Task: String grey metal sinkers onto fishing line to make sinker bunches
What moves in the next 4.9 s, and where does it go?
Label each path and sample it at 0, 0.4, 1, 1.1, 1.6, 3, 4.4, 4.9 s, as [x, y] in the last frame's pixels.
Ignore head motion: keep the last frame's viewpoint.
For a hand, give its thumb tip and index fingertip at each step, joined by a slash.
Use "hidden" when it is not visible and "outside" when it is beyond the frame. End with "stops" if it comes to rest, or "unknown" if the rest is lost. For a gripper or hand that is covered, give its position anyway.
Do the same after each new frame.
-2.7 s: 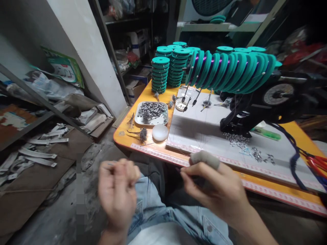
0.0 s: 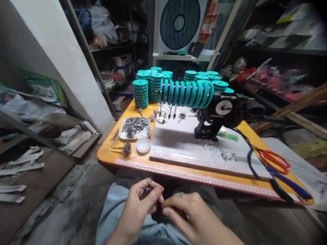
grey sinker bunch on wire loops: [148, 185] [137, 194] [135, 187] [135, 187] [138, 179] [145, 184] [153, 188] [146, 185]
thin fishing line: hidden hidden hidden hidden [153, 165] [156, 186] stops
left hand: [163, 184]/[161, 191] [146, 202]/[143, 213] [140, 189]/[146, 194] [139, 188]/[145, 193] [143, 179]/[146, 187] [145, 184]/[144, 192] [155, 188]/[154, 196] [146, 183]/[145, 195]
right hand: [167, 206]/[162, 211] [157, 188]/[147, 186] [146, 140]/[145, 144] [144, 141]/[145, 146] [159, 163]/[153, 165] [166, 187]/[162, 188] [159, 186]/[153, 186] [164, 186]/[159, 187]

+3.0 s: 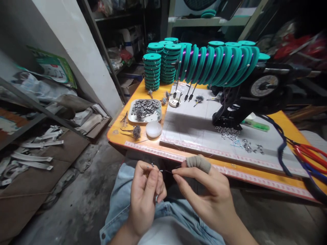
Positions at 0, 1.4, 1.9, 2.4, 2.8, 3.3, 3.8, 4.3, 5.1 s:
grey sinker bunch on wire loops: [156, 169] [164, 174] [157, 171] [159, 171] [166, 177] [165, 175] [157, 174] [153, 154] [149, 125]
thin fishing line: [169, 172] [166, 172] [168, 172] [170, 170] [169, 177] [169, 176] [167, 179] [181, 170] [176, 166]
left hand: [156, 169]/[155, 176] [166, 174]/[165, 181] [157, 168]/[156, 180] [160, 169]/[157, 181] [166, 172]/[162, 183] [165, 170]/[161, 181] [152, 168]/[150, 178] [144, 97]/[143, 100] [165, 124]/[159, 124]
right hand: [179, 175]/[175, 175] [172, 172]/[165, 173] [177, 173]/[172, 174] [180, 171]/[173, 171] [176, 174]/[169, 174] [174, 174]/[166, 173] [180, 176]/[180, 184] [187, 173]/[185, 178] [183, 167]/[180, 169]

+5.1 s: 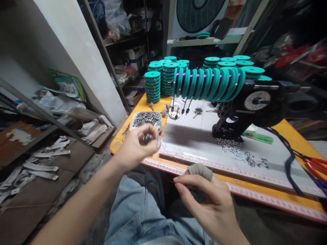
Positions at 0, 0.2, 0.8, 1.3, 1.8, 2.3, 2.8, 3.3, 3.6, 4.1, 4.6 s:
grey sinker bunch on wire loops: [147, 139] [150, 169] [150, 187] [151, 189] [155, 184] [152, 183] [151, 185] [150, 186] [150, 187] [158, 192] [153, 186]
thin fishing line: [173, 181] [168, 183] [166, 188] [165, 187] [162, 182] hidden hidden hidden [163, 183] [162, 184] [159, 188]
left hand: [161, 138]/[157, 138] [164, 174]/[154, 174] [163, 181]/[152, 183] [162, 183]/[154, 187] [164, 183]/[162, 178] [163, 187]/[162, 192] unknown
right hand: [180, 182]/[176, 184] [172, 186]/[170, 192] [166, 190]/[171, 199] [166, 187]/[169, 197] [166, 184]/[162, 185] [184, 190]/[174, 191] [206, 92]/[200, 95] [168, 200]/[160, 203] [170, 184]/[164, 187] [165, 183]/[162, 188] [166, 188]/[161, 192]

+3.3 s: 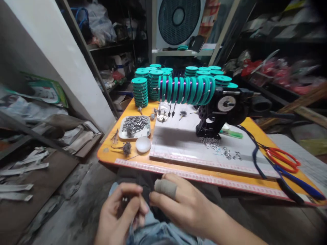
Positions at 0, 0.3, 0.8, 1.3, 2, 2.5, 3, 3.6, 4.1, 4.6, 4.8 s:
grey sinker bunch on wire loops: [141, 190] [141, 191] [148, 194] [144, 189] [145, 193] [140, 194] hidden hidden [147, 202] stops
thin fishing line: hidden [153, 184] [152, 186] [150, 190] [151, 189] [150, 198] [159, 194] [154, 196] [154, 195] stops
right hand: [158, 200]/[151, 205] [159, 184]/[154, 188] [155, 184]/[152, 189] [156, 189]/[151, 194] [154, 186]/[149, 188] [160, 193]/[160, 201] [169, 192]/[171, 199] [160, 195]/[156, 203] [159, 193]/[159, 207] [160, 194]/[159, 208] [160, 191]/[157, 201]

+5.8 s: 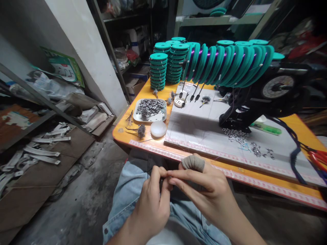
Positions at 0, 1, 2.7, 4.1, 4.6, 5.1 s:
grey sinker bunch on wire loops: hidden hidden outside hidden hidden [157, 108]

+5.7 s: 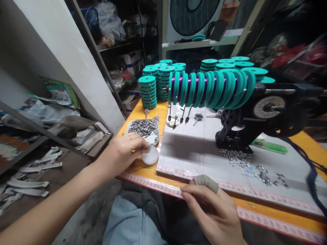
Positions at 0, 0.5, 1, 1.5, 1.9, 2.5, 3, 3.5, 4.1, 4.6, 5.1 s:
grey sinker bunch on wire loops: [147, 150] [157, 142] [159, 149] [146, 151] [148, 155] hidden hidden hidden [147, 153] [152, 152] [150, 152]
thin fishing line: [180, 191] [180, 196] [193, 196] [191, 195] [191, 194] hidden hidden hidden [183, 181] [186, 181] [186, 182]
left hand: [146, 148]/[148, 152] [164, 134]/[167, 142] [167, 142]/[174, 147] [149, 146]/[148, 143] [150, 148]/[151, 139] [171, 195]/[171, 191] unknown
right hand: [186, 192]/[182, 194] [188, 193]/[184, 196] [198, 193]/[196, 195] [196, 192]/[195, 195] [195, 192]/[193, 194] outside/[181, 241] [175, 238]/[173, 224] [168, 243]/[169, 234] [187, 181]/[183, 184] [189, 182]/[186, 185] [189, 182]/[186, 184]

